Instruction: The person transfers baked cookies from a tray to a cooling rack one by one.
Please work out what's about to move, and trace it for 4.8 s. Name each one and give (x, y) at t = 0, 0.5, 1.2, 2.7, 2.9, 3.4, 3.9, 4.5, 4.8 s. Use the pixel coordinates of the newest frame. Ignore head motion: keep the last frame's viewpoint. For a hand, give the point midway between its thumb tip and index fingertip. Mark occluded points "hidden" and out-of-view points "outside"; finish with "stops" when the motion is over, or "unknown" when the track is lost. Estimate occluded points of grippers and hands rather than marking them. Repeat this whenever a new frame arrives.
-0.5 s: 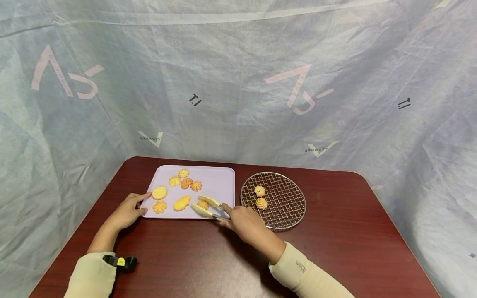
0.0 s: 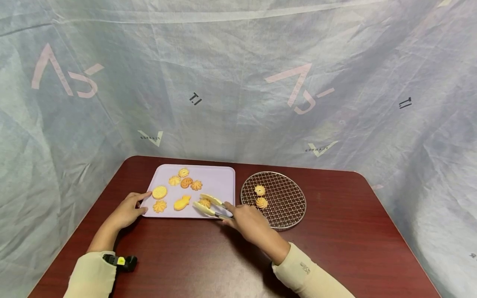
metal tongs with yellow tips: (217, 209) (221, 208) (232, 203) (258, 195) (262, 192) (272, 189) (276, 187) stops
golden flower-shaped cookie: (205, 203) (209, 202) (221, 196) (248, 186) (253, 183) (263, 180) (267, 179) stops
right hand: (223, 213) (229, 212) (239, 209) (265, 199) (270, 197) (279, 192) (283, 191) stops

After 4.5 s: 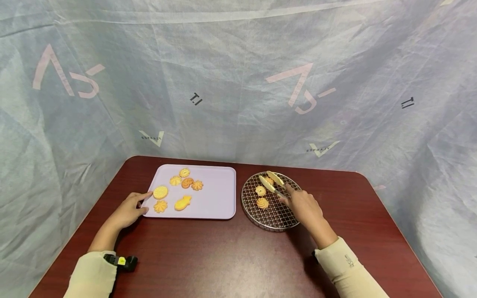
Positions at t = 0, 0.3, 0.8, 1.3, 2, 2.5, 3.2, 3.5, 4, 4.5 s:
metal tongs with yellow tips: (277, 188) (277, 188) (274, 188) (268, 188) (257, 189) (249, 192) (237, 196) (233, 198) (226, 198) (220, 196)
right hand: (284, 192) (284, 191) (281, 191) (276, 192) (264, 193) (256, 195) (243, 200) (238, 203) (232, 204) (225, 200)

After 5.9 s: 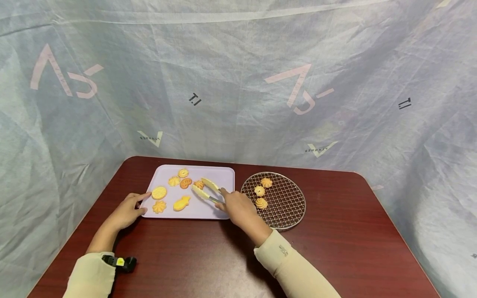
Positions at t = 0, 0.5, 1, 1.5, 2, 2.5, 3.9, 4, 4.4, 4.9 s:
metal tongs with yellow tips: (213, 195) (217, 195) (220, 196) (224, 198) (227, 200) (234, 202) (265, 206) stops
golden flower-shaped cookie: (199, 185) (203, 185) (206, 186) (209, 188) (212, 189) (218, 189) (249, 193) stops
right hand: (218, 199) (222, 200) (225, 201) (229, 203) (234, 207) (241, 207) (272, 210) stops

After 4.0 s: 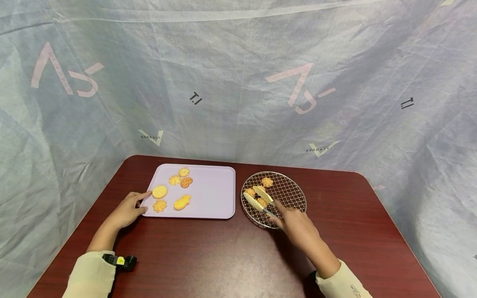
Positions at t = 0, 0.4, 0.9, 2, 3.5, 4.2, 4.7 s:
metal tongs with yellow tips: (267, 206) (266, 206) (264, 204) (238, 207) (217, 213) (209, 211) (200, 211)
right hand: (273, 210) (273, 211) (270, 208) (246, 212) (223, 216) (215, 214) (206, 213)

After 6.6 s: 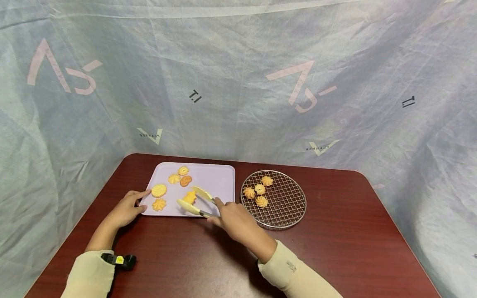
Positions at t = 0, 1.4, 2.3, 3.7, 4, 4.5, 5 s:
metal tongs with yellow tips: (205, 207) (227, 205) (251, 204) (288, 202) (290, 202) (293, 205) (294, 204)
yellow fish-shaped cookie: (190, 198) (211, 195) (236, 192) (277, 190) (279, 190) (282, 194) (280, 196)
right hand: (212, 210) (234, 209) (258, 207) (296, 207) (297, 208) (299, 211) (302, 209)

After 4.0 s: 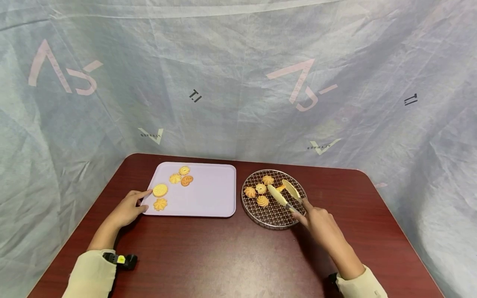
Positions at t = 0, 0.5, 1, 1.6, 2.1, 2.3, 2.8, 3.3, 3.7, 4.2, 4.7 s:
metal tongs with yellow tips: (291, 201) (294, 204) (296, 204) (289, 202) (278, 200) (271, 200) (258, 200) (245, 200) (236, 201) (226, 201) (218, 201)
right hand: (298, 207) (300, 211) (303, 209) (297, 207) (286, 205) (280, 207) (267, 206) (255, 209) (246, 211) (235, 213) (228, 215)

